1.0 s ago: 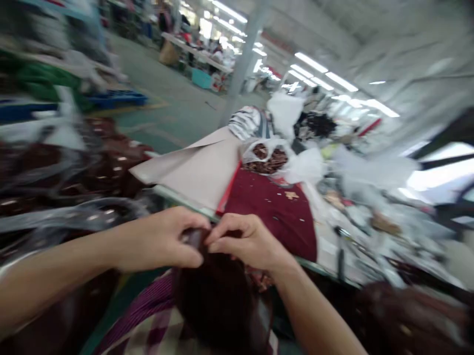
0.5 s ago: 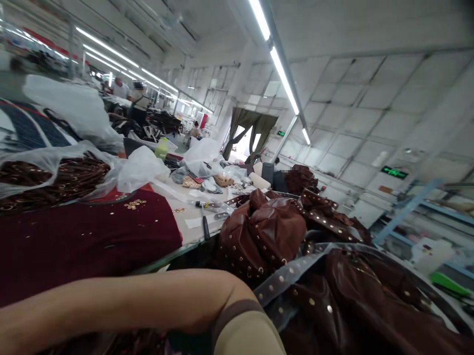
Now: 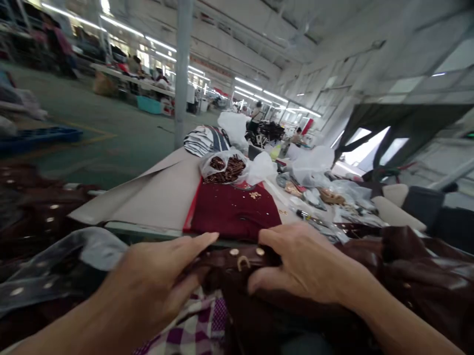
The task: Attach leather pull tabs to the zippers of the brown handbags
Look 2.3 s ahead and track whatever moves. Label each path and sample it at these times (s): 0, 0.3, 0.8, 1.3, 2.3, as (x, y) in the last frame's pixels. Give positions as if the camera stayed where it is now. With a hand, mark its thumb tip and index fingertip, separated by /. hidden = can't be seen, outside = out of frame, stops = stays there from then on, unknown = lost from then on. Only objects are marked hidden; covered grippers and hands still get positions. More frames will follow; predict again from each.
brown studded leather handbag: (248, 296) (268, 298) (259, 272) (259, 274) (260, 279)
left hand: (206, 264)/(216, 257) (240, 309)/(238, 291) (234, 293)/(234, 284) unknown
right hand: (247, 280)/(269, 258) (283, 303)/(287, 284) (263, 217)/(261, 215) (256, 199)/(254, 199) (249, 285)/(247, 289)

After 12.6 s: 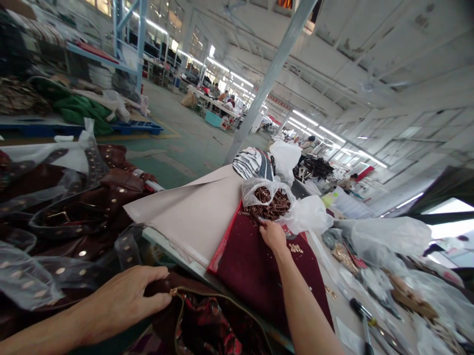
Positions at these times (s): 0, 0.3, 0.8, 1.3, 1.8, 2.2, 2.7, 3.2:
brown studded leather handbag with floral lining: (204, 320) (207, 329) outside outside outside outside (197, 347) (235, 343)
brown leather pull tab: (262, 222) (262, 236) (237, 282) (209, 294) (216, 303) (211, 303) (258, 324) (272, 304)
left hand: (168, 297)/(160, 305) (175, 290)/(164, 297) (175, 292)/(167, 297) (161, 304)/(158, 308) (178, 293)/(161, 307) (176, 300)/(164, 307) (185, 296)/(162, 302) (233, 308)/(247, 292)
right hand: (257, 225)/(258, 226) (256, 229)/(259, 236) (212, 281)/(220, 283) (174, 296)/(183, 290) (186, 300)/(193, 297) (182, 302)/(188, 299) (231, 315)/(232, 310) (256, 290)/(254, 290)

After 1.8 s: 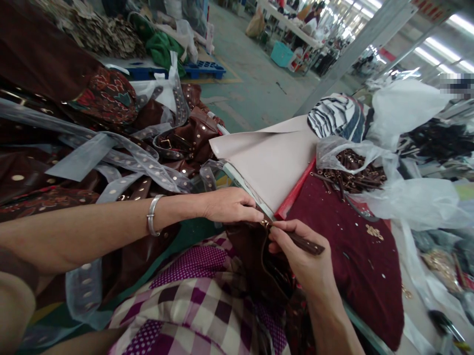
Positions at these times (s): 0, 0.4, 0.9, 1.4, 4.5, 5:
brown studded leather handbag with floral lining: (265, 268) (266, 269) (282, 263) (301, 273) hidden hidden
brown leather pull tab: (298, 241) (294, 239) (345, 277) (342, 265) hidden hidden
left hand: (263, 219)/(246, 223) (260, 223)/(247, 224) (274, 223)/(253, 220) (304, 251)/(319, 245) unknown
right hand: (271, 227)/(272, 227) (267, 227)/(268, 227) (313, 256)/(310, 252) (327, 247)/(322, 245) (407, 262)/(402, 258) (394, 276)/(392, 281)

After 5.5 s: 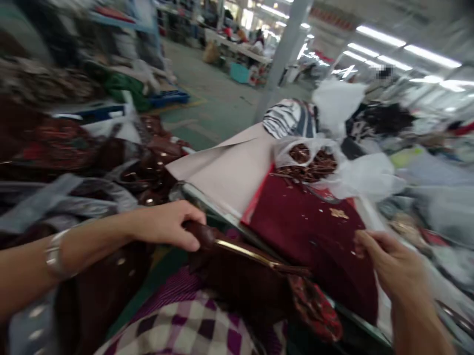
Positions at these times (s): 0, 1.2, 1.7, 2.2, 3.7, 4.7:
brown studded leather handbag with floral lining: (252, 281) (199, 261) (188, 298) outside (298, 294) outside
left hand: (195, 248)/(192, 243) (185, 320)/(174, 321) unknown

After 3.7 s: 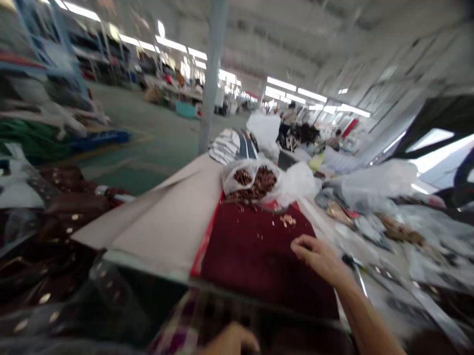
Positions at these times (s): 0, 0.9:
brown studded leather handbag with floral lining: (270, 335) outside
right hand: (294, 250)/(294, 257) outside

